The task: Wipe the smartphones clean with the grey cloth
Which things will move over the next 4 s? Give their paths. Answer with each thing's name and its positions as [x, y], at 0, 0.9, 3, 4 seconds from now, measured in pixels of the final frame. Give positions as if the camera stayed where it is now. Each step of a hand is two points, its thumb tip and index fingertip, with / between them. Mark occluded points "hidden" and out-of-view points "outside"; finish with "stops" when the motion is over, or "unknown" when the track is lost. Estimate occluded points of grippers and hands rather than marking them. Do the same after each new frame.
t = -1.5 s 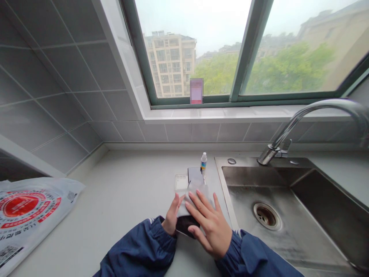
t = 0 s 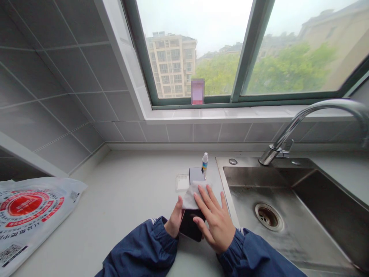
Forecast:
white-edged smartphone: [193, 220] [182, 196] hidden [183, 186]
large black smartphone: [197, 178] [197, 178] [197, 178] [199, 187]
grey cloth: [197, 197] [188, 217] [189, 233] [210, 213]
left hand: [181, 195]/[197, 191] [170, 184]/[187, 180] unknown
right hand: [197, 216]/[194, 195] [197, 228]/[187, 223] [202, 233]/[187, 225] [208, 201]/[208, 188]

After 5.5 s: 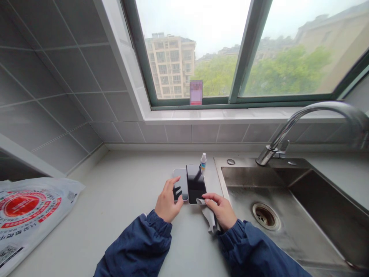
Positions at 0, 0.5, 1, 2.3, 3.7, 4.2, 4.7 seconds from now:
large black smartphone: [196, 184] [186, 192] [182, 195] [188, 204] [189, 212] stops
grey cloth: [208, 215] [205, 226] [207, 230] [209, 200] [212, 201] [204, 214] [205, 211]
left hand: [181, 195]/[181, 179] [173, 185]/[189, 182] [174, 186]/[192, 191] [173, 188]/[201, 193] [182, 195]/[203, 210] [178, 192]/[201, 206] [181, 193]/[203, 208]
right hand: [204, 199]/[202, 197] [198, 207]/[195, 208] [194, 219]/[191, 212] [215, 189]/[215, 189] [217, 187]/[218, 187] [205, 198]/[206, 201] [203, 200]/[204, 204]

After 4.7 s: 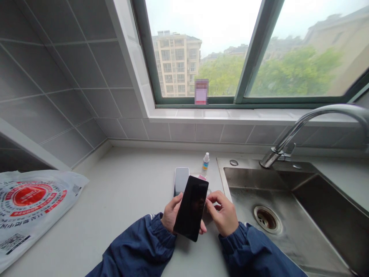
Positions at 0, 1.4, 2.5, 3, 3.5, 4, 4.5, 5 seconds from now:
large black smartphone: [191, 208] [190, 206] [188, 203] [192, 211] [194, 217] [196, 218] [194, 211] [190, 202]
grey cloth: [208, 211] [206, 202] [214, 195] [199, 202] [201, 202] [203, 199] [197, 208] [194, 215]
left hand: [184, 191]/[206, 207] [183, 191]/[205, 205] [180, 189]/[205, 194] [187, 193]/[207, 198] [189, 196]/[206, 195] [190, 199]/[206, 196] [183, 192]/[205, 199] [174, 187]/[198, 192]
right hand: [207, 200]/[207, 204] [207, 198]/[208, 202] [225, 190]/[221, 192] [204, 215]/[201, 209] [197, 219]/[193, 196] [196, 215]/[197, 191] [193, 229]/[186, 209] [191, 247]/[178, 225]

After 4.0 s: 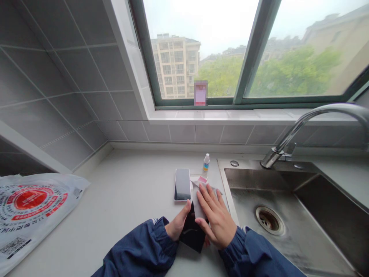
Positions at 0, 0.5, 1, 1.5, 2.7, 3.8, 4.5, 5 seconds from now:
large black smartphone: [197, 220] [195, 212] [191, 204] [193, 207] [193, 213] [190, 204] [197, 222] [193, 206]
grey cloth: [204, 201] [198, 210] [195, 217] [195, 214] [199, 199] [193, 215] [203, 202] [195, 216]
left hand: [191, 200]/[207, 197] [184, 194]/[206, 201] [174, 189]/[199, 194] [179, 192]/[201, 199] [183, 195]/[203, 193] [176, 188]/[198, 189] [185, 201]/[207, 197] [177, 191]/[200, 194]
right hand: [197, 217]/[198, 192] [194, 232]/[186, 210] [192, 250]/[179, 227] [190, 240]/[183, 213] [201, 216]/[197, 195] [188, 260]/[179, 228] [195, 221]/[196, 195] [189, 246]/[181, 216]

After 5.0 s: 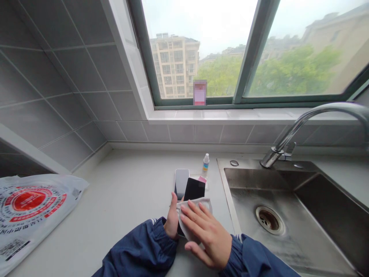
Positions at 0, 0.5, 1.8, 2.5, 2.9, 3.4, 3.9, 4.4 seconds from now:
large black smartphone: [193, 206] [185, 197] [191, 207] [188, 202] [193, 207] [197, 223] [195, 214] [188, 204]
grey cloth: [195, 216] [189, 217] [193, 206] [188, 219] [192, 219] [202, 203] [200, 199] [193, 212]
left hand: [176, 191]/[200, 194] [168, 188]/[194, 193] [177, 193]/[196, 188] [172, 189]/[196, 193] [174, 194]/[195, 191] [188, 207]/[202, 193] [190, 209]/[197, 186] [179, 193]/[193, 185]
right hand: [188, 247]/[181, 217] [192, 244]/[180, 229] [197, 225]/[190, 205] [190, 251]/[176, 230] [188, 246]/[179, 218] [196, 220]/[195, 196] [198, 215]/[198, 192] [194, 232]/[187, 209]

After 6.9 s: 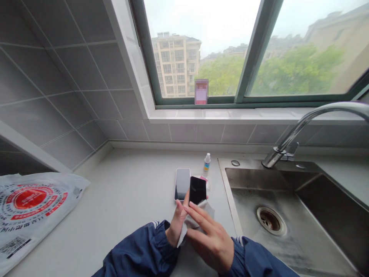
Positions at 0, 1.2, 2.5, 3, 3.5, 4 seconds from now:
large black smartphone: [197, 200] [187, 197] [187, 197] [186, 196] [200, 217] [202, 223]
grey cloth: [193, 219] [194, 213] [195, 209] [194, 212] [204, 205] [201, 211]
left hand: [179, 199]/[194, 190] [174, 189]/[188, 179] [175, 190]/[189, 179] [175, 189]/[187, 180] [191, 204]/[201, 191] [193, 210]/[207, 197]
right hand: [195, 234]/[186, 233] [193, 225]/[193, 205] [194, 226]/[199, 196] [197, 221]/[191, 206] [207, 205]/[210, 185] [202, 211]/[201, 190]

